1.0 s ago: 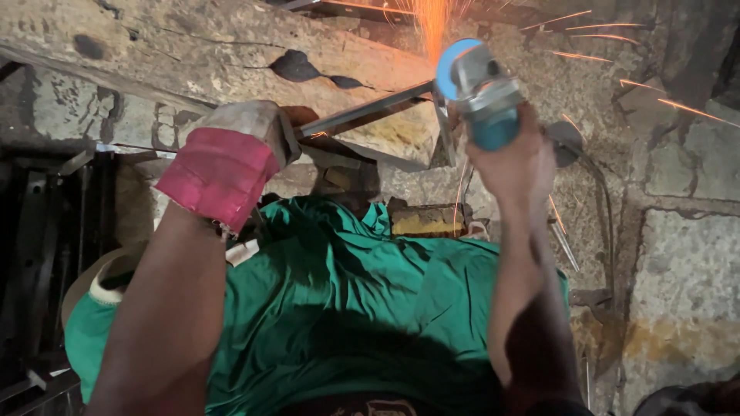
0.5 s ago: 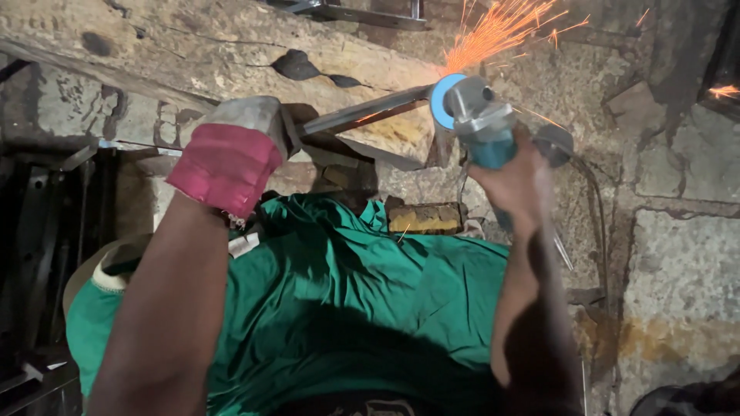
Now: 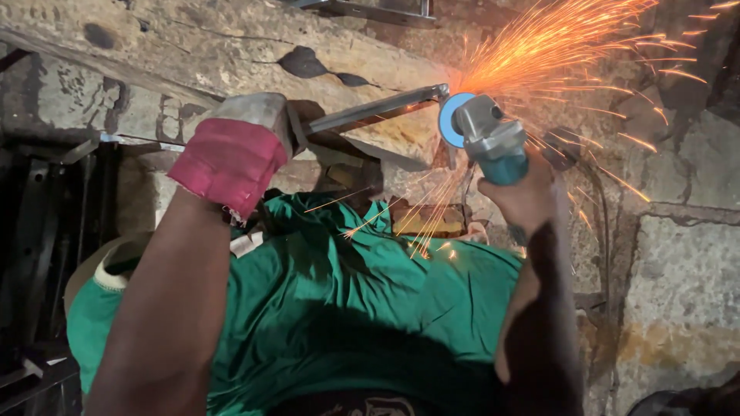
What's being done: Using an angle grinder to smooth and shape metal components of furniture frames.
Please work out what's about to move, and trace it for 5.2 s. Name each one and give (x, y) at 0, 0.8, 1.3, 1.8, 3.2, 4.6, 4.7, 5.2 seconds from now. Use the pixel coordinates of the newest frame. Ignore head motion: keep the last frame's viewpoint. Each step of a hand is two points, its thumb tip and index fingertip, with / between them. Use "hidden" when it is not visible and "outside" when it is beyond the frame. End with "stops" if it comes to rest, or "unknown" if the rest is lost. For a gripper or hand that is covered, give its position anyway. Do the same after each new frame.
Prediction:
teal angle grinder with blue disc: (495, 141) (481, 140) (476, 144) (493, 121) (502, 111) (522, 101) (526, 103) (517, 108)
welded steel tube frame: (378, 109) (379, 109) (376, 112) (378, 110) (392, 116) stops
left hand: (293, 127)/(296, 117) (299, 122)/(319, 118) (299, 126)/(314, 118) (294, 130)/(311, 118) (310, 136)/(331, 124) (310, 138)/(332, 129) (311, 137)/(332, 127) (307, 141)/(326, 132)
right hand: (480, 183)/(513, 151) (472, 184)/(504, 148) (470, 189)/(501, 157) (479, 169)/(516, 134) (483, 156)/(533, 112) (502, 149)/(549, 117) (503, 153)/(553, 120) (496, 157)/(548, 119)

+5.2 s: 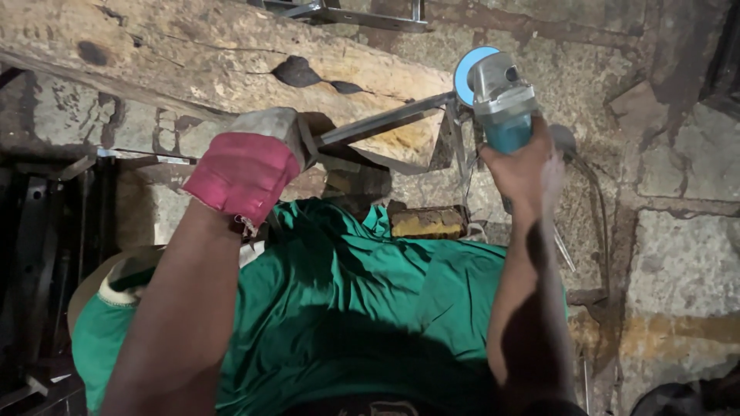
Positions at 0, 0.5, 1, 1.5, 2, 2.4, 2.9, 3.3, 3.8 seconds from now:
teal angle grinder with blue disc: (503, 104) (499, 107) (492, 113) (471, 122) (480, 118) (422, 130) (475, 124) (408, 143) (507, 121)
welded steel tube frame: (386, 118) (386, 120) (381, 121) (381, 123) (380, 124) (377, 127) (382, 124) (374, 131) (386, 120)
left hand: (298, 144)/(316, 134) (304, 139)/(321, 127) (288, 155)/(307, 138) (307, 146)/(324, 129) (302, 143)/(323, 136) (305, 145)/(322, 135) (301, 147)/(315, 141) (303, 141)/(301, 143) (311, 137)/(327, 132)
right hand: (485, 153)/(534, 114) (483, 154)/(530, 112) (475, 155)/(522, 115) (459, 160)/(500, 125) (465, 158)/(511, 112) (420, 172)/(459, 137) (462, 165)/(499, 133) (411, 180)/(449, 140) (484, 164)/(530, 141)

